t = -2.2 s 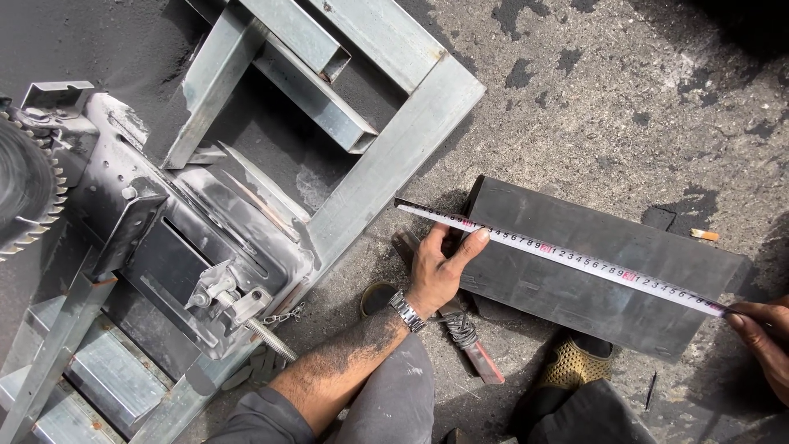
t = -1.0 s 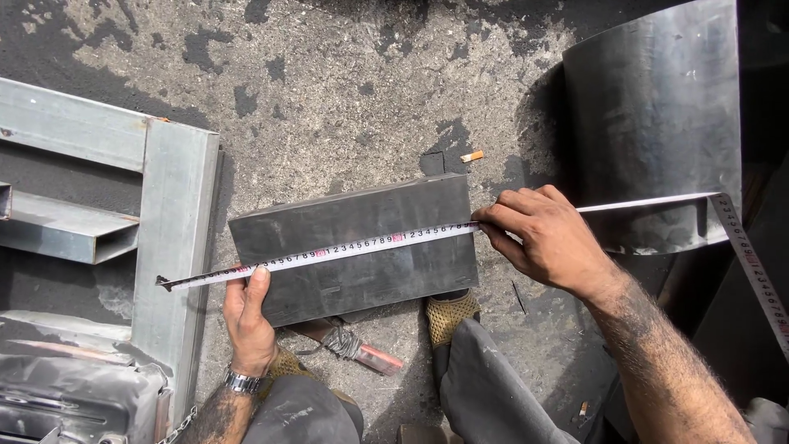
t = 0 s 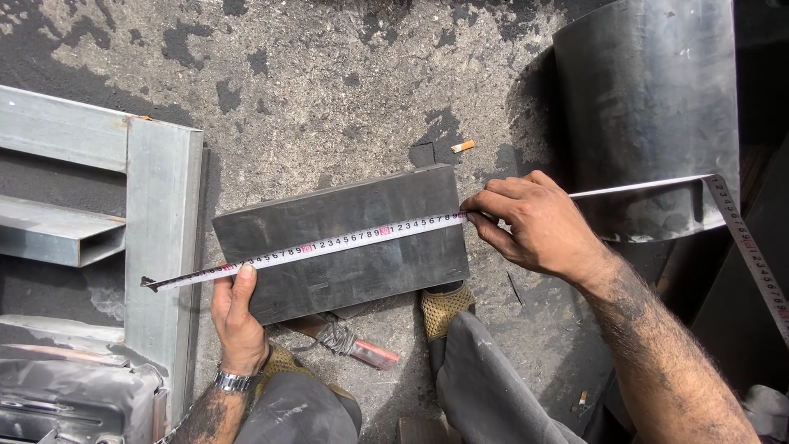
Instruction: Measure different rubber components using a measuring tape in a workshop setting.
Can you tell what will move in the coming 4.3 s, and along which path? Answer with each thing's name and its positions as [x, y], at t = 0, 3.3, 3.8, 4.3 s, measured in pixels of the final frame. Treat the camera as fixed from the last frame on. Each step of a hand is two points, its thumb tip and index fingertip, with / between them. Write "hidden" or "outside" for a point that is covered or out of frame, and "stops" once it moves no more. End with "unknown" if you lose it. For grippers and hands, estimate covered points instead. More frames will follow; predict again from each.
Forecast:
white measuring tape: [385, 231] [322, 256] [325, 257] [375, 241]
black D-shaped rubber block with bolt holes: [343, 244] [340, 255] [343, 255] [364, 246]
left hand: [245, 269]/[252, 263] [250, 289]/[258, 271] [252, 287]/[259, 271] [261, 281]/[269, 265]

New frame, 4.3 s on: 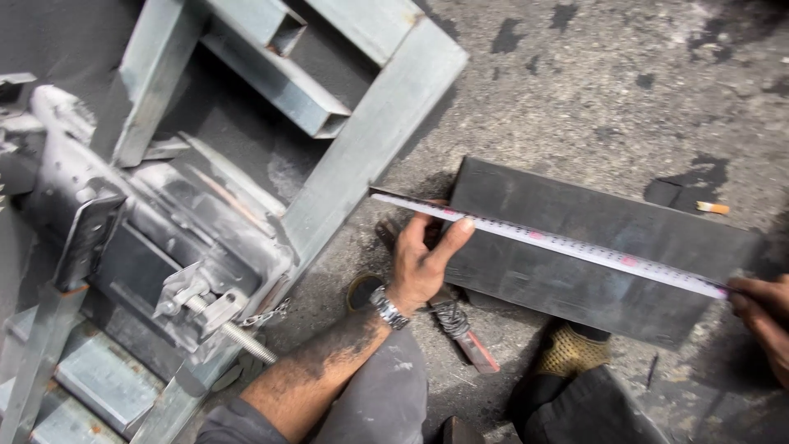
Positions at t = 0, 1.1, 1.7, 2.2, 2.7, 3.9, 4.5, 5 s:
white measuring tape: [561, 244] [599, 245] [597, 242] [595, 242] [598, 241] [594, 241] [613, 249] [621, 245]
black D-shaped rubber block with bolt holes: [592, 250] [512, 228] [510, 223] [506, 223] [511, 223] [516, 227] [522, 232] [527, 233]
left hand: [464, 228]/[460, 215] [434, 205]/[433, 185] [435, 202]/[430, 185] [428, 202]/[426, 191] [434, 201]/[430, 186] [434, 205]/[428, 184] [440, 213]/[430, 183] [445, 216]/[399, 168]
right hand: [740, 295]/[731, 291] [733, 296]/[735, 274] [733, 293]/[735, 274] [736, 293]/[740, 272] [736, 290]/[734, 268] [716, 288]/[725, 264] [760, 313]/[771, 288] [757, 300]/[764, 280]

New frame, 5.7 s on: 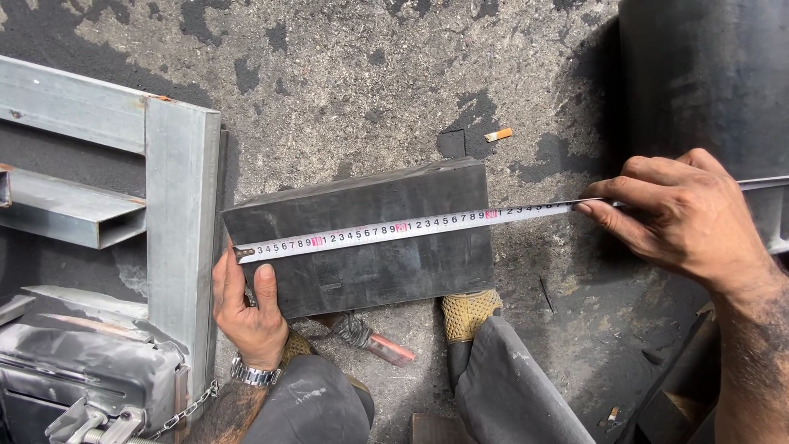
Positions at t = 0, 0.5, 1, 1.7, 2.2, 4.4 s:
black D-shaped rubber block with bolt holes: [364, 239] [359, 239] [360, 240] [362, 239] [363, 239] [378, 247]

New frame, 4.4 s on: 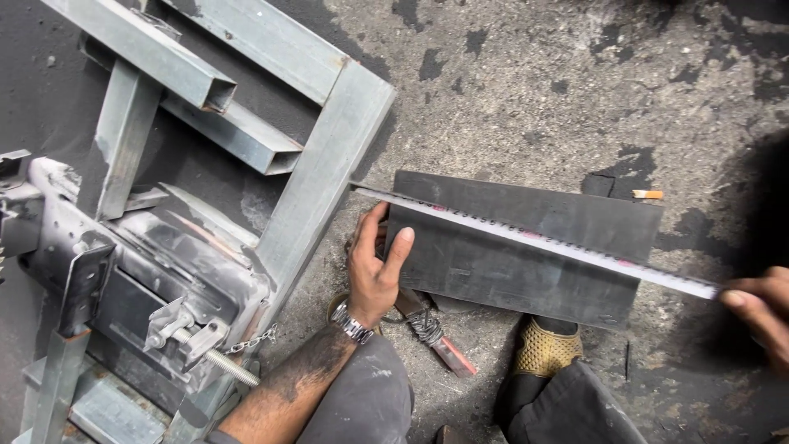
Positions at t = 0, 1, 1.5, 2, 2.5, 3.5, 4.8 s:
white measuring tape: hidden [614, 202] [657, 232] [564, 274] [567, 305] [594, 320] [594, 320]
black D-shaped rubber block with bolt holes: [518, 250] [523, 268] [527, 268] [520, 263] [531, 262] [549, 245] [550, 247]
left hand: [407, 233]/[391, 203] [422, 280]/[404, 229] [424, 278]/[415, 221] [412, 259]/[408, 216] [423, 250]/[406, 218] [419, 239]/[404, 212] [420, 238]/[402, 212]

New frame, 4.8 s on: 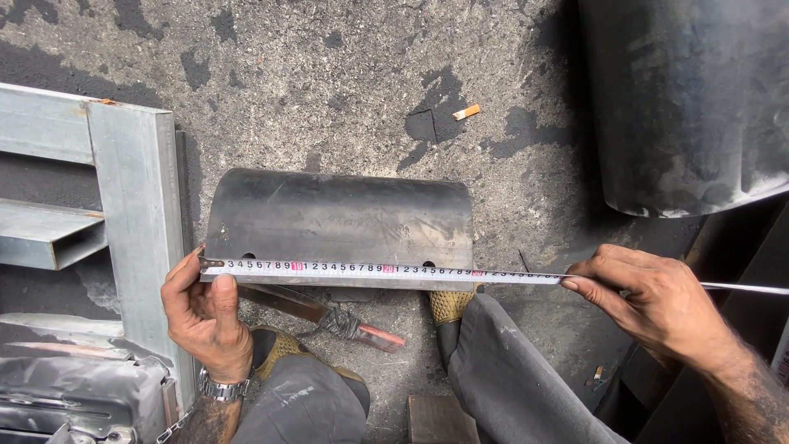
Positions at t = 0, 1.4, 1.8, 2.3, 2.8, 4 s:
white measuring tape: [425, 271] [651, 62] [500, 53] [39, 232] [188, 309] [374, 233]
black D-shaped rubber block with bolt holes: [340, 228] [334, 226] [323, 225] stops
left hand: [224, 278]/[196, 257] [268, 299]/[231, 243] [179, 284]/[151, 233] outside/[28, 248] outside [197, 266]/[167, 241]
right hand: [566, 290]/[571, 275] [644, 211]/[602, 229] [543, 195]/[518, 190] [330, 294]/[332, 244] [349, 325]/[359, 309] [579, 208]/[603, 205]

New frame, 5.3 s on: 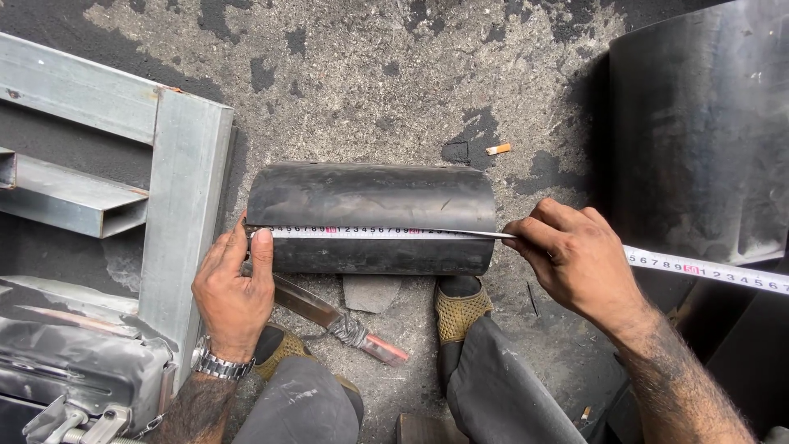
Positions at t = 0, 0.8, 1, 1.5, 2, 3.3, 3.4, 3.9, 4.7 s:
white measuring tape: [425, 232] [423, 233] [422, 234] [422, 239] [416, 184] [669, 153] [660, 144] [546, 121] [257, 155]
black D-shaped rubber block with bolt holes: [371, 218] [371, 218] [371, 218] [371, 218] [377, 225] [375, 177] [375, 179] [386, 189] [386, 246]
left hand: [266, 234]/[247, 216] [255, 234]/[243, 226] [256, 234]/[245, 225] [268, 240]/[246, 225] [295, 247]/[277, 223] [264, 98]/[266, 133] [269, 99]/[266, 133] [272, 100]/[264, 144] [236, 277]/[261, 163]
right hand: [507, 247]/[511, 234] [510, 247]/[516, 234] [510, 247]/[516, 234] [509, 254]/[515, 242] [491, 250]/[500, 265] [688, 229]/[691, 240] [685, 238]/[689, 247] [547, 235]/[517, 216] [408, 357]/[368, 294]

